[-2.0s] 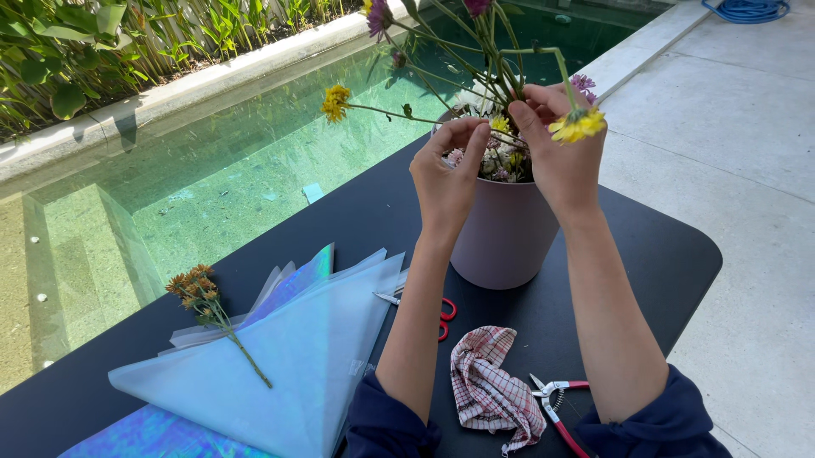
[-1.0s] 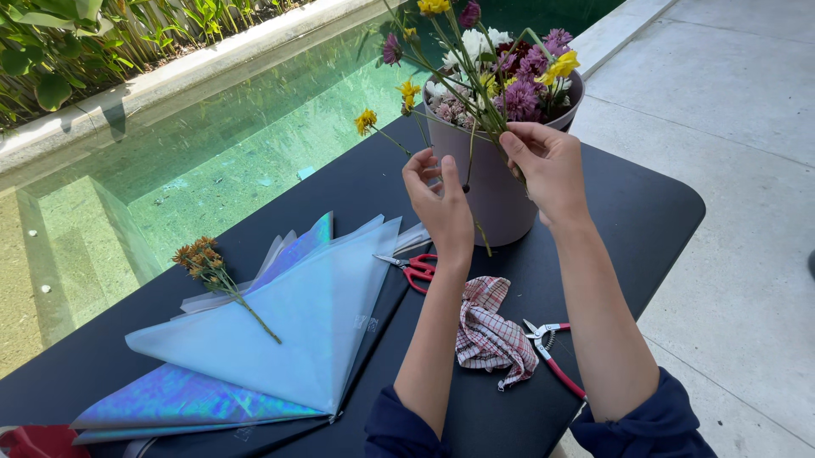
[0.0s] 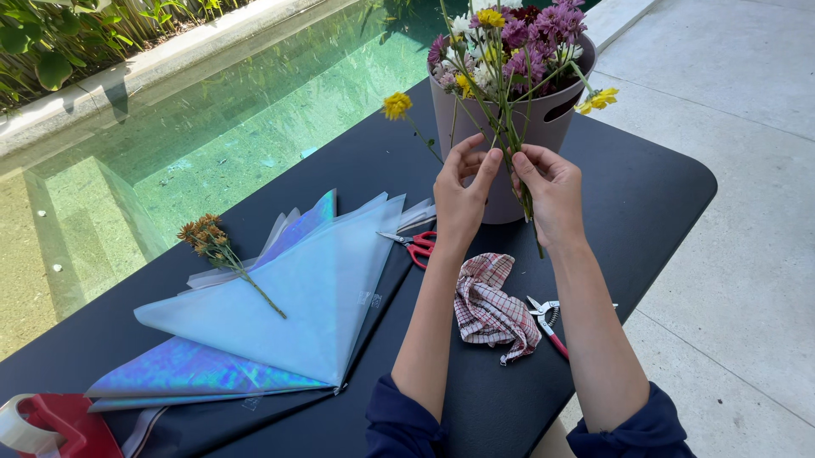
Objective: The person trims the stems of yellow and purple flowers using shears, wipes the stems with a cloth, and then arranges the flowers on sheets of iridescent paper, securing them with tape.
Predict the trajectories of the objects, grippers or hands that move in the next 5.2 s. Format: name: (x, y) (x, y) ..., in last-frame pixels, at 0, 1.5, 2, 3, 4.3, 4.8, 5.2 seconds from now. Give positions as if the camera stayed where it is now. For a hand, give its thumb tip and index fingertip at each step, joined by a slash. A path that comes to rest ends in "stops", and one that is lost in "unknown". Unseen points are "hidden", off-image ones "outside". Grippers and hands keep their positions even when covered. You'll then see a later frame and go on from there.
purple flower stem: (497, 108) (490, 131) (466, 133) (496, 132) (478, 156) (444, 147) (446, 138)
yellow flower sprig with two blooms: (436, 150) (416, 212) stops
branching stem of large yellow flowers: (522, 102) (509, 107) (470, 102) (509, 109) (496, 121) (449, 119) (459, 118)
left hand: (499, 152)/(484, 136) (484, 177)/(491, 158) (467, 172)/(468, 148) (491, 185)/(494, 163) (472, 192)/(480, 181) (446, 180)/(454, 160) (465, 175)/(453, 147)
right hand: (514, 151)/(511, 150) (541, 124)/(540, 122) (489, 201)/(501, 175) (505, 167)/(508, 173) (542, 129)/(543, 131) (506, 176)/(504, 169) (489, 198)/(485, 195)

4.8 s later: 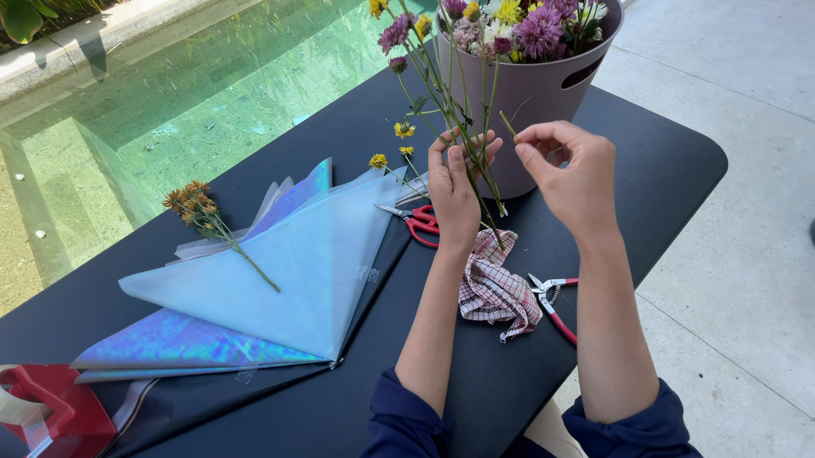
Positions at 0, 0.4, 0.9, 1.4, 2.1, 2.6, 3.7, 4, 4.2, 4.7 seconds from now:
purple flower stem: (452, 114) (455, 104) (464, 110) (476, 64) (499, 65) (421, 76) (341, 146) (343, 157) (348, 158) (403, 150)
yellow flower sprig with two blooms: (416, 184) (416, 184) (416, 184) (416, 184) (416, 184) (416, 184) (422, 188) (430, 182) (431, 145) (419, 133)
branching stem of large yellow flowers: (458, 83) (470, 82) (509, 48) (520, 21) (548, 8) (568, 15) (546, 25) stops
left hand: (452, 150)/(461, 130) (473, 145)/(461, 115) (471, 154)/(468, 124) (488, 92)/(494, 58) (499, 81)/(506, 46) (433, 108)/(437, 76) (360, 166)/(357, 144) (364, 176)/(359, 157) (372, 178)/(363, 163) (436, 173)/(426, 163)
right hand: (518, 148)/(517, 140) (498, 171)/(495, 168) (546, 80)/(543, 87) (544, 43)/(540, 41) (547, 26)/(550, 38) (561, 24)/(575, 31) (460, 218)/(461, 214) (466, 214)/(465, 220) (464, 190)/(459, 189) (472, 189)/(463, 187)

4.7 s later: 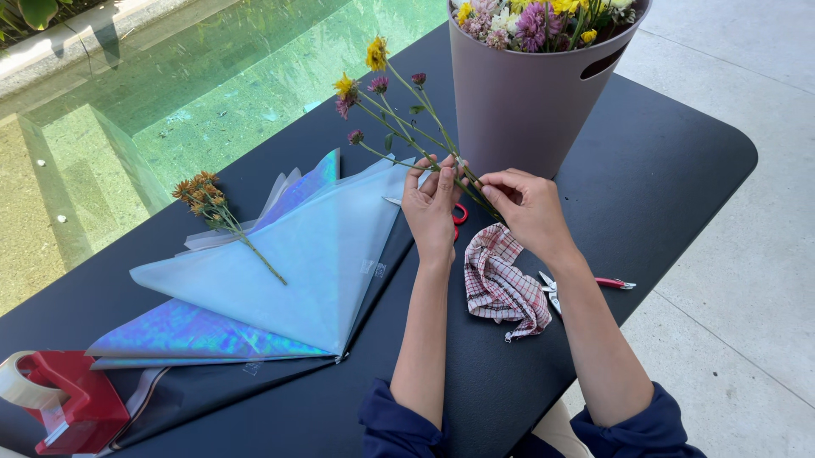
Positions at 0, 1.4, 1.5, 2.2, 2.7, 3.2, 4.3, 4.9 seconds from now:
purple flower stem: (414, 144) (374, 194) (403, 196) (639, 311) (651, 325) (644, 326) (620, 293) (612, 282)
yellow flower sprig with two blooms: (430, 127) (388, 195) (418, 196) (694, 333) (713, 350) (702, 350) (644, 307) (644, 307)
left hand: (447, 168)/(437, 158) (419, 213)/(398, 201) (448, 215)/(426, 204) (696, 342)/(665, 325) (713, 357)/(678, 342) (707, 359)/(673, 345) (669, 351)/(643, 317) (654, 350)/(664, 325)
right hand: (485, 186)/(476, 184) (464, 337)/(469, 295) (511, 339)/(514, 310) (751, 449)/(751, 436) (761, 451)/(758, 456) (768, 456)/(759, 440) (674, 417)/(675, 408) (649, 391)/(648, 387)

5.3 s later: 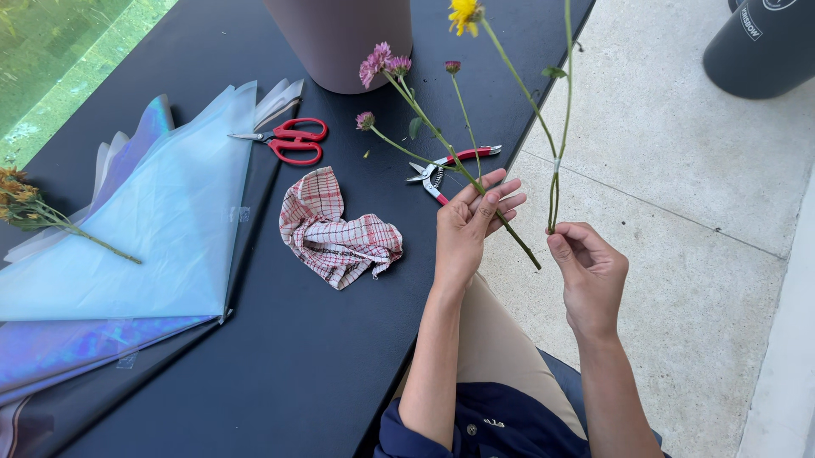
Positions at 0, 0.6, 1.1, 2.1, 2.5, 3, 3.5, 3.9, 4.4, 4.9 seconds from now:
purple flower stem: (448, 148) (464, 145) (452, 131) (313, 140) (341, 131) (429, 141) (444, 145) (450, 147) (444, 151) (333, 156)
yellow flower sprig with two blooms: (555, 134) (481, 137) (464, 119) (314, 121) (341, 112) (428, 122) (444, 126) (453, 130) (444, 133) (333, 135)
red-handled pruning shears: (437, 173) (437, 173) (437, 173) (436, 184) (532, 182) (571, 222) (581, 224) (589, 223) (598, 221) (486, 181)
left hand: (496, 191)/(502, 171) (508, 190)/(516, 171) (489, 161)/(500, 151) (387, 147)/(394, 143) (413, 137)/(419, 135) (497, 145)/(501, 143) (512, 152)/(513, 149) (520, 154)/(522, 153) (513, 157)/(515, 155) (415, 145)/(417, 142)
right hand: (551, 230)/(549, 230) (532, 245)/(527, 246) (530, 241)/(523, 231) (427, 224)/(455, 152) (523, 199)/(512, 171) (555, 239)/(542, 232) (561, 238)/(550, 236) (568, 233)/(554, 241) (574, 220)/(562, 246) (463, 189)/(499, 162)

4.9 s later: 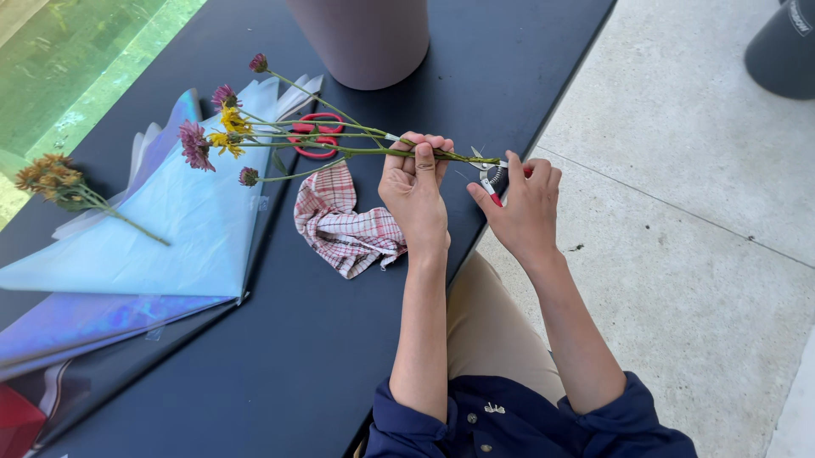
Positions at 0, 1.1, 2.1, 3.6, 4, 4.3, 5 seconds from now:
purple flower stem: (344, 150) (195, 149) (243, 131) (241, 136) (229, 135) (224, 136) (251, 132)
yellow flower sprig with two blooms: (344, 130) (178, 125) (252, 114) (267, 115) (251, 118) (245, 122) (258, 116)
red-handled pruning shears: (492, 178) (372, 176) stops
red and white checkered cloth: (344, 224) (383, 176) (341, 236) (355, 217) (328, 231) (339, 255) (367, 261)
left hand: (423, 142)/(426, 139) (274, 167)/(284, 162) (297, 167)/(320, 168) (303, 182)/(321, 184) (280, 169)/(302, 178) (275, 176)/(296, 191) (298, 179)/(320, 165)
right hand: (471, 186)/(509, 160) (401, 130)/(368, 137) (336, 207)/(341, 225) (342, 186)/(328, 182) (309, 199)/(296, 177) (322, 226)/(313, 207) (362, 230)/(356, 237)

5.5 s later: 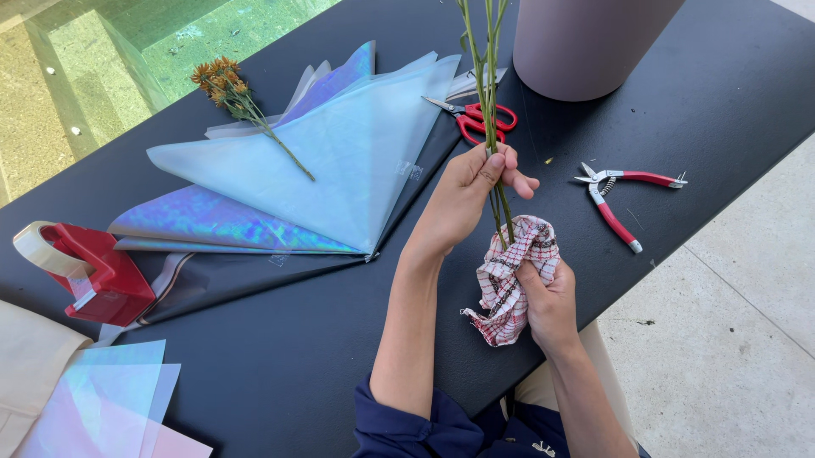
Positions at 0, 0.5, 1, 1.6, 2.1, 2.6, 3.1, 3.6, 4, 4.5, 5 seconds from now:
purple flower stem: (489, 114) (495, 124) (498, 114) (473, 119) (438, 108) (439, 120) (447, 116) (443, 116) (463, 110) (424, 112) (475, 107)
yellow flower sprig with two blooms: (493, 95) (499, 103) (504, 91) (476, 99) (434, 88) (434, 104) (441, 96) (441, 96) (466, 90) (419, 93) (477, 91)
red and white checkered cloth: (512, 277) (553, 233) (514, 240) (509, 260) (521, 277) (531, 257) (533, 269) (537, 262) (525, 274) (541, 269) (530, 221)
left hand: (501, 151)/(518, 171) (510, 155)/(531, 178) (510, 158)/(525, 181) (490, 152)/(506, 174) (460, 143)/(475, 161) (464, 145)/(475, 162) (473, 147)/(481, 164) (467, 148)/(473, 167) (485, 154)/(497, 174) (450, 142)/(471, 162) (508, 154)/(532, 168)
right hand: (518, 258)/(511, 247) (570, 224)/(546, 223) (505, 219)/(502, 220) (502, 243)/(496, 246) (521, 258)/(515, 255) (528, 246)/(535, 231) (535, 260)/(536, 243) (569, 223)/(541, 250) (508, 270)/(515, 246) (529, 252)/(539, 227) (512, 212)/(516, 193)

